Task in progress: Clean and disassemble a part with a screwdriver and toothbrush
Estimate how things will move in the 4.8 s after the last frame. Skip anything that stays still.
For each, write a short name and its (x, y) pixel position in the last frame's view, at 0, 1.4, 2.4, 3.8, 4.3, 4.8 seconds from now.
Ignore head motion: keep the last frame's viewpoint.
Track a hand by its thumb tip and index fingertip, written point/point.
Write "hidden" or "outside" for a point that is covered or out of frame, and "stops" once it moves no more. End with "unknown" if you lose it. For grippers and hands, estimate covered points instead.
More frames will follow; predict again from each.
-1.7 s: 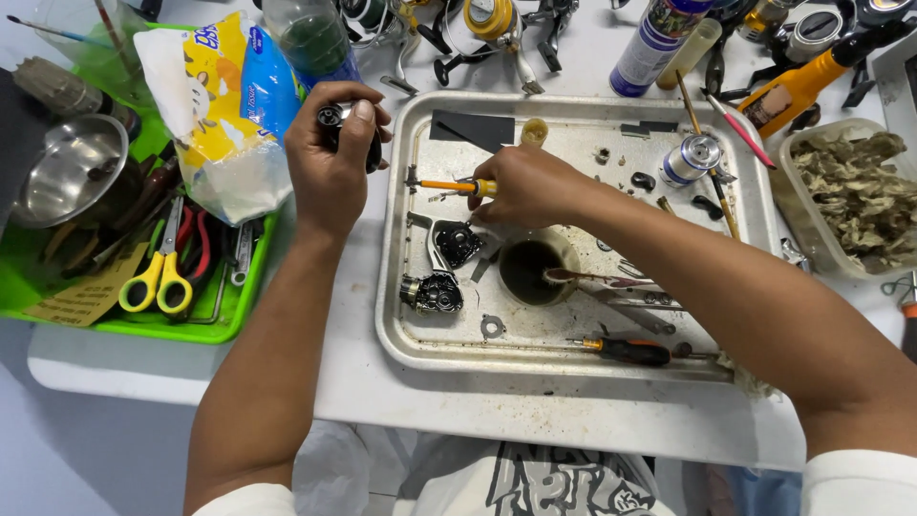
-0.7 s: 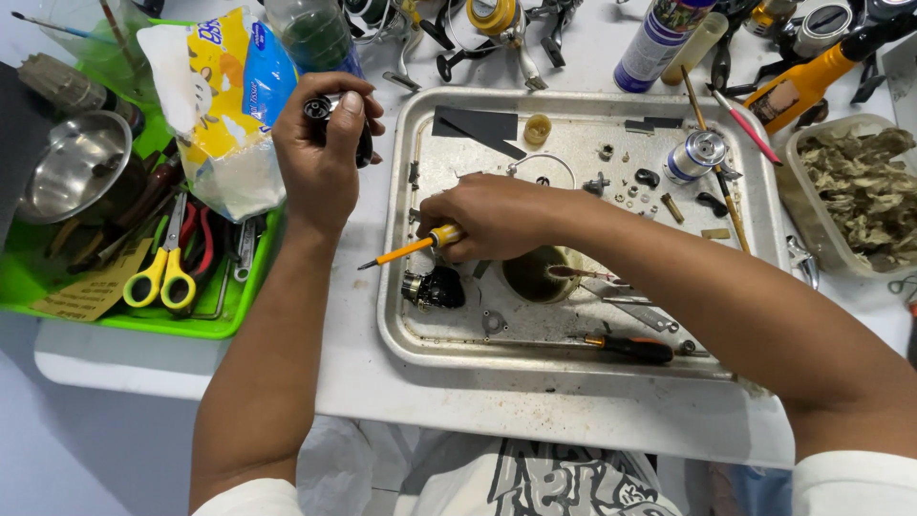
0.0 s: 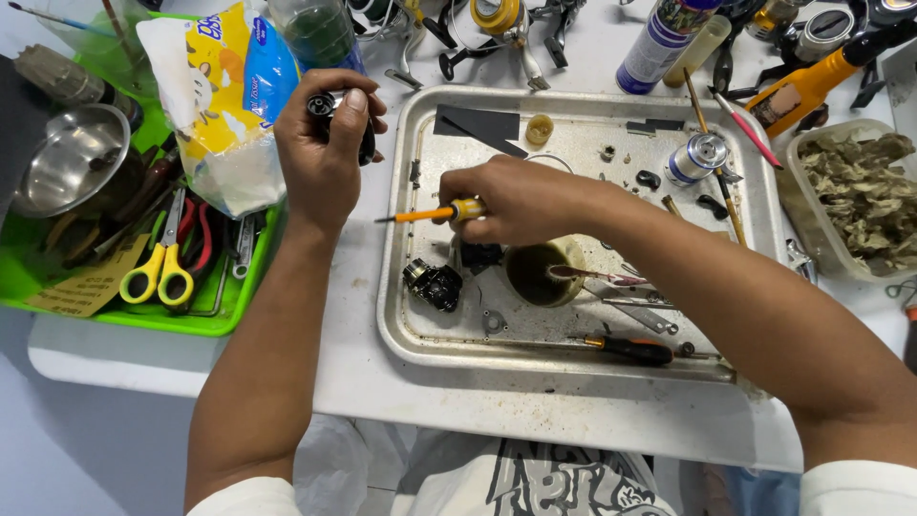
orange and yellow screwdriver: (447, 212) (436, 178) (397, 167) (521, 127) (604, 221) (599, 271)
black reel rotor: (341, 122) (310, 114) (314, 118) (381, 137) (508, 217) (521, 243)
left hand: (356, 93)/(370, 92) (315, 80)/(335, 78) (320, 85)/(339, 80) (405, 122)/(412, 112) (544, 247)/(542, 177) (547, 283)/(549, 194)
right hand: (462, 238)/(450, 219) (450, 196)/(451, 186) (418, 178)/(435, 170) (509, 157)/(510, 153) (568, 239)/(562, 186) (559, 245)/(548, 229)

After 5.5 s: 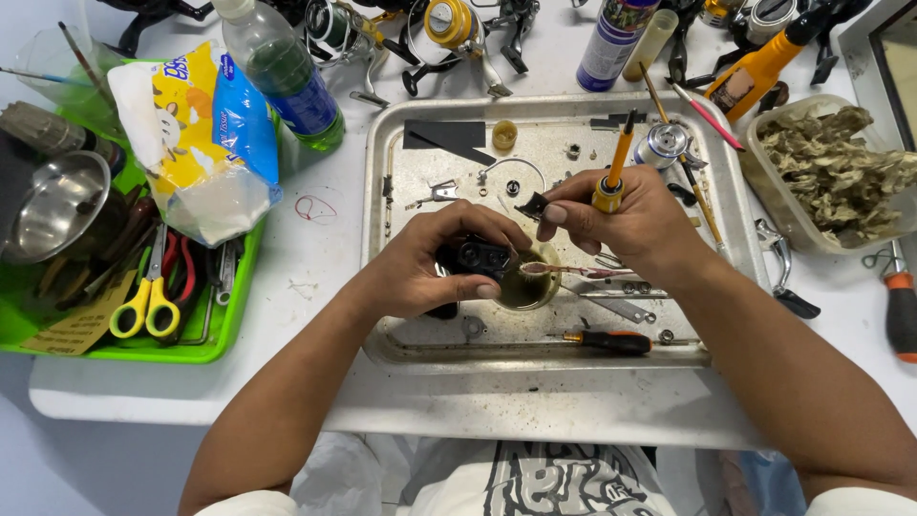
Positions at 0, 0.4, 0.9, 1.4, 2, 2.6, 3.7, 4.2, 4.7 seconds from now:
orange and yellow screwdriver: (615, 172) (619, 146) (555, 112) (683, 189) (762, 263) (786, 249) (776, 266) stops
black reel rotor: (474, 258) (464, 216) (450, 190) (461, 210) (483, 225) (477, 232) (490, 246) (489, 247) (497, 253)
pink and white toothbrush: (585, 271) (585, 271) (585, 271) (585, 271) (585, 271) (585, 271) (592, 267) (594, 265) (593, 239)
small black rotor cover: (533, 206) (549, 172) (552, 135) (572, 146) stops
left hand: (502, 290)/(505, 243) (481, 233)/(488, 198) (458, 196)/(470, 175) (488, 227)/(472, 191) (504, 237)/(501, 219) (513, 270)/(484, 212) (494, 265)/(515, 220) (497, 267)/(508, 217) (490, 270)/(517, 232)
right hand: (550, 213)/(540, 207) (565, 181)/(558, 185) (564, 147)/(573, 156) (693, 214)/(714, 202) (750, 285)/(793, 269) (780, 274)/(808, 254) (622, 278)/(623, 266) (625, 281)/(616, 256) (615, 237)/(605, 231)

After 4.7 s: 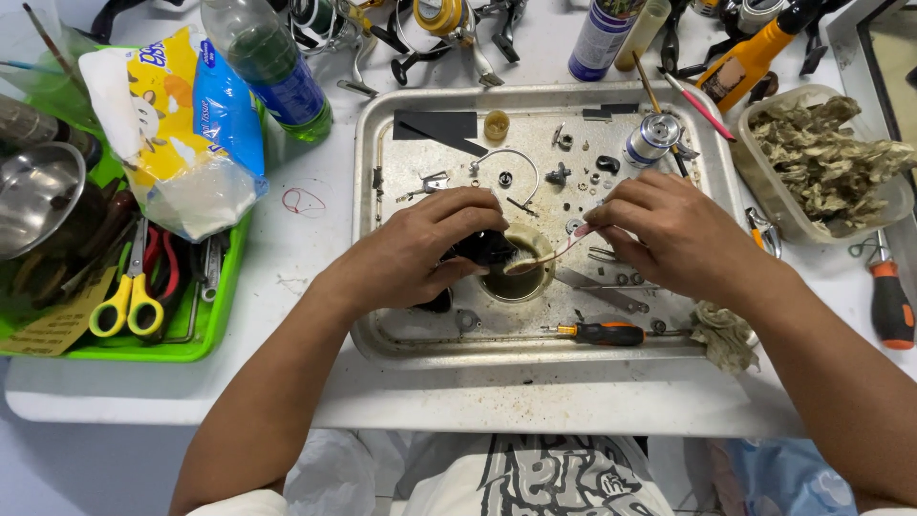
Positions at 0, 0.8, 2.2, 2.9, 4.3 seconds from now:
pink and white toothbrush: (579, 234) (567, 227) (566, 230) (561, 248) (558, 226)
left hand: (477, 265)/(504, 226) (474, 264)/(510, 236) (479, 256)/(515, 246) (473, 251)/(508, 240) (465, 253)/(522, 255)
right hand: (603, 231)/(593, 224) (591, 225)/(578, 219) (589, 219)/(581, 210) (580, 251)/(570, 235) (596, 217)/(566, 212)

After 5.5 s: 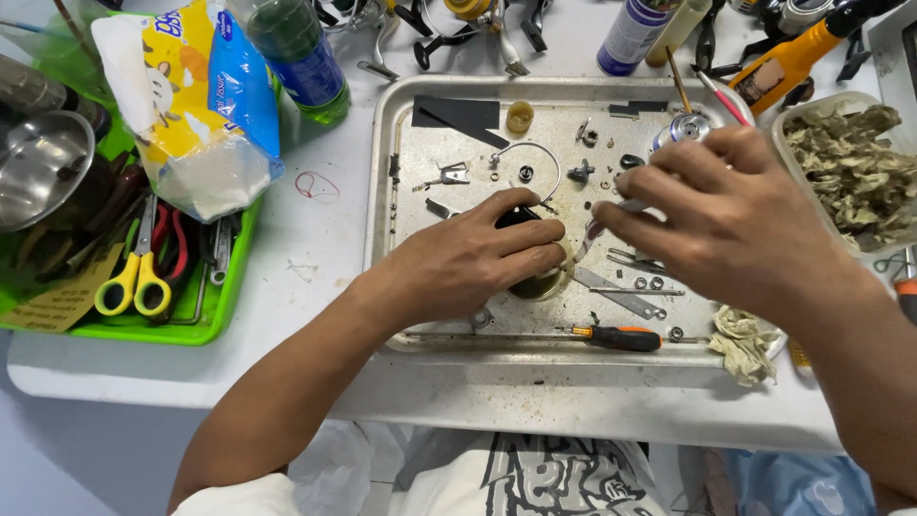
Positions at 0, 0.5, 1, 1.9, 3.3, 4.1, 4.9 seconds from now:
black reel rotor: (519, 234) (516, 231) (520, 235) (493, 206) (528, 252) stops
pink and white toothbrush: (595, 228) (593, 225) (599, 222) (589, 231) (609, 223) (616, 213) (613, 210)
left hand: (512, 248)/(553, 252) (500, 247)/(552, 244) (488, 252)/(553, 243) (489, 227)/(540, 223) (497, 250)/(550, 234) (498, 250)/(550, 233) (490, 254)/(554, 238)
right hand: (648, 203)/(602, 208) (645, 208)/(606, 204) (649, 211)/(609, 197) (625, 233)/(593, 213) (639, 206)/(618, 205) (644, 188)/(626, 193) (635, 195)/(609, 197)

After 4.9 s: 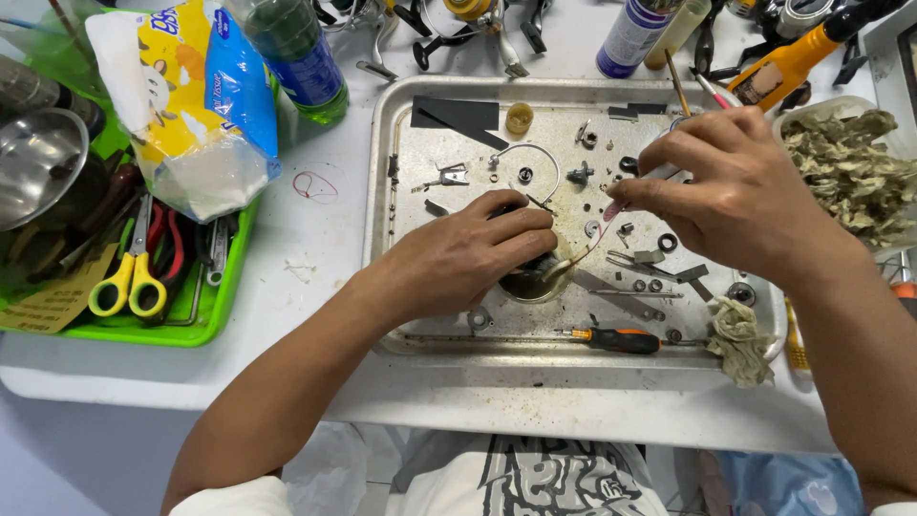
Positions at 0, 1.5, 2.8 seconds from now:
pink and white toothbrush: (612, 211) (594, 220) (618, 216)

